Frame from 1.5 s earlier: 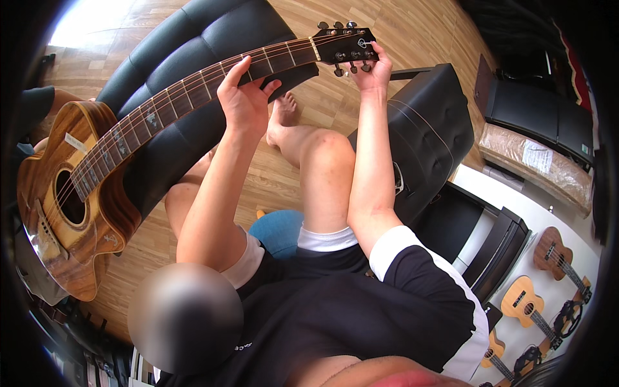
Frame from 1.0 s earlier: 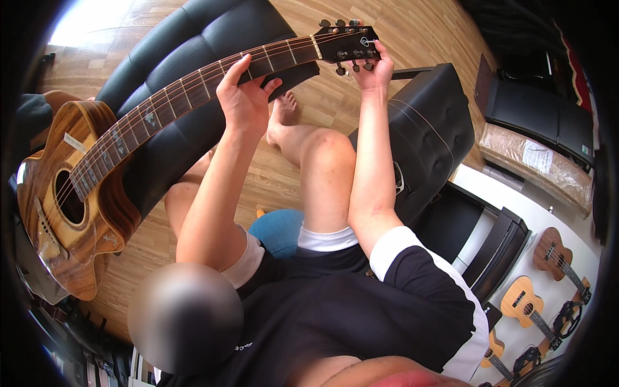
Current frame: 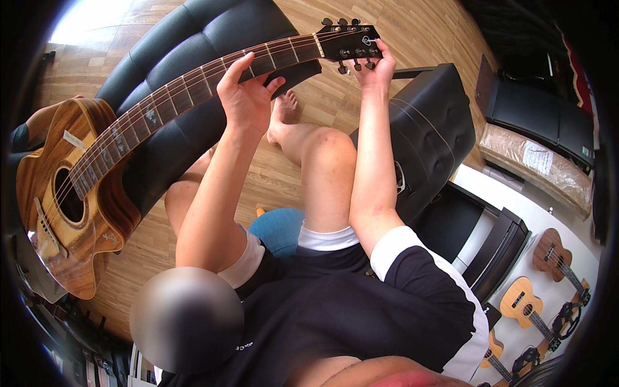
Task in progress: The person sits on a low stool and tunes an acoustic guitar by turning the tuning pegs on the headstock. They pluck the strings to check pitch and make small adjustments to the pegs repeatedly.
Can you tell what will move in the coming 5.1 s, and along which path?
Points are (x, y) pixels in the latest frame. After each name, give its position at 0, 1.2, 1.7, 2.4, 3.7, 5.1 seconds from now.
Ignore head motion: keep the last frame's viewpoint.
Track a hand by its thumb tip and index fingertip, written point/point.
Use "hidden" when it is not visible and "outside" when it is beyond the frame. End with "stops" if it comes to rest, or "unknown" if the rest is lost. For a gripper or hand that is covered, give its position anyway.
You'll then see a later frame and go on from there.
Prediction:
wooden acoustic guitar: (84, 184) (84, 183) (84, 185) (81, 184) (70, 197) (86, 152)
metal guitar capo: (400, 179) (400, 179) (400, 179) (400, 179) (399, 208) (51, 270)
left hand: (246, 55)/(256, 50) (246, 55)/(258, 49) (245, 55)/(257, 49) (241, 54)/(250, 49) (186, 196)/(184, 182) (82, 272)/(87, 264)
right hand: (379, 41)/(366, 31) (385, 41)/(368, 26) (389, 44)/(367, 27) (384, 42)/(369, 36) (388, 187)/(393, 186) (35, 243)/(35, 240)

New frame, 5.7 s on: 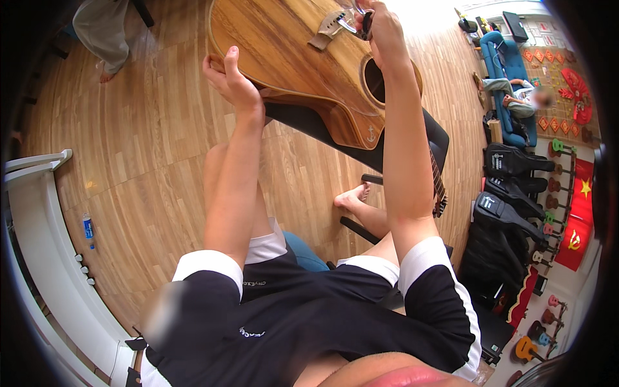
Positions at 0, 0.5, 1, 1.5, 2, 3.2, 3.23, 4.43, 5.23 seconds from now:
wooden acoustic guitar: (368, 75) (355, 73) (352, 74) (356, 74) (373, 77) (359, 70) (362, 72) (363, 75) (359, 69)
metal guitar capo: (359, 24) (352, 31) (349, 42) (359, 49) (406, 160) (411, 280) (415, 280) hidden (425, 282)
thin guitar string: hidden hidden hidden hidden hidden hidden hidden (352, 28) (376, 122)
left hand: (231, 51)/(209, 57) (233, 49)/(215, 57) (231, 49)/(217, 56) (231, 50)/(214, 55) (224, 49)/(222, 47) (223, 49)/(216, 47) (223, 49)/(219, 45) (232, 49)/(213, 53) (221, 46)/(225, 37)
right hand: outside/(353, 3) (359, 17)/(349, 11) (365, 37)/(358, 23) (378, 46)/(368, 29) (405, 156)/(400, 151) (402, 272)/(408, 269) (406, 269)/(413, 266) (348, 15)/(347, 12) (379, 126)/(380, 122)

